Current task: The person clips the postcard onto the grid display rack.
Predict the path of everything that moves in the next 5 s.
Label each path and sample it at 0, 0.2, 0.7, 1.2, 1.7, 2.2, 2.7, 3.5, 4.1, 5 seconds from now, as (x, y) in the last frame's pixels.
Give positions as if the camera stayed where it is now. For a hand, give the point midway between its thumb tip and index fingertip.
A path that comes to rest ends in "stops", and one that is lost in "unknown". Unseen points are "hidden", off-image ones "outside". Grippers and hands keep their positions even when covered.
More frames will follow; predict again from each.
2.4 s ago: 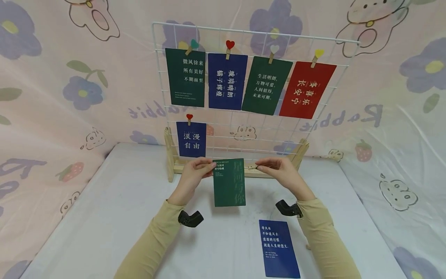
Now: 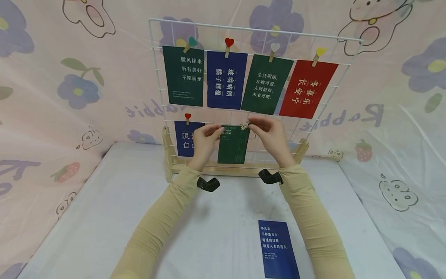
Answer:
wooden clip with dark green heart: (245, 126) (245, 126) (244, 123) (238, 125) stops
left hand: (224, 126) (224, 127) (224, 126) (225, 125) (224, 125) (224, 125) (224, 126) (222, 125) (222, 125) (220, 140)
right hand: (252, 121) (252, 120) (250, 119) (244, 120) (242, 119) (241, 119) (240, 120) (241, 119) (242, 119) (247, 145)

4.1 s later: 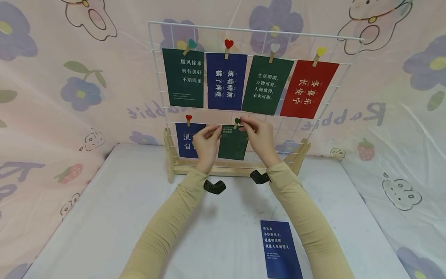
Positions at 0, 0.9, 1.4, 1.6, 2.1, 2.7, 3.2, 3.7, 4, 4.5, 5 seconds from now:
left hand: (222, 126) (221, 141) (227, 160) (231, 165) (241, 179) (250, 193) (252, 200) (257, 211) (259, 217) (263, 222) (263, 225)
right hand: (243, 119) (248, 146) (258, 159) (264, 164) (281, 175) (294, 191) (302, 203) (313, 214) (320, 223) (326, 234) (322, 239)

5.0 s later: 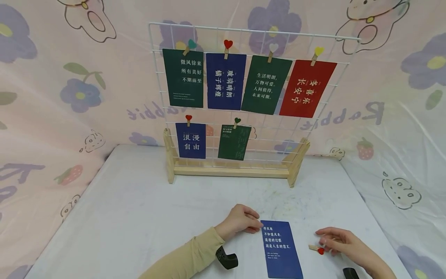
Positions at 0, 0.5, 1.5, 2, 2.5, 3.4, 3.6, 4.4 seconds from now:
blue postcard: (281, 249) (281, 249) (282, 247) (278, 234) (275, 227) (268, 221) (265, 219) (256, 206)
wooden clip with red heart: (316, 249) (316, 249) (316, 249) (316, 249) (315, 247) (311, 235) (310, 230) (295, 209)
left hand: (264, 224) (267, 227) (266, 226) (264, 214) (260, 208) (253, 204) (251, 202) (244, 188)
right hand: (323, 238) (322, 237) (323, 240) (321, 247) (322, 247) (315, 237) (312, 232) (298, 206)

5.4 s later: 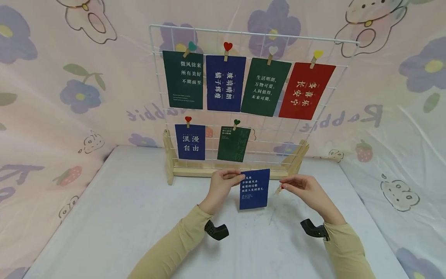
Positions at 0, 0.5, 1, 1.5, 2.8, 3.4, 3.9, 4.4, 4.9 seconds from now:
blue postcard: (254, 189) (256, 183) (255, 175) (255, 165) (263, 149) stops
wooden clip with red heart: (280, 188) (273, 179) (271, 167) (273, 157) (277, 132) (275, 130) (272, 129) stops
left hand: (245, 175) (247, 169) (247, 160) (247, 150) (256, 134) (257, 132) stops
right hand: (284, 185) (276, 175) (275, 164) (278, 155) (284, 129) (281, 125) (278, 124) stops

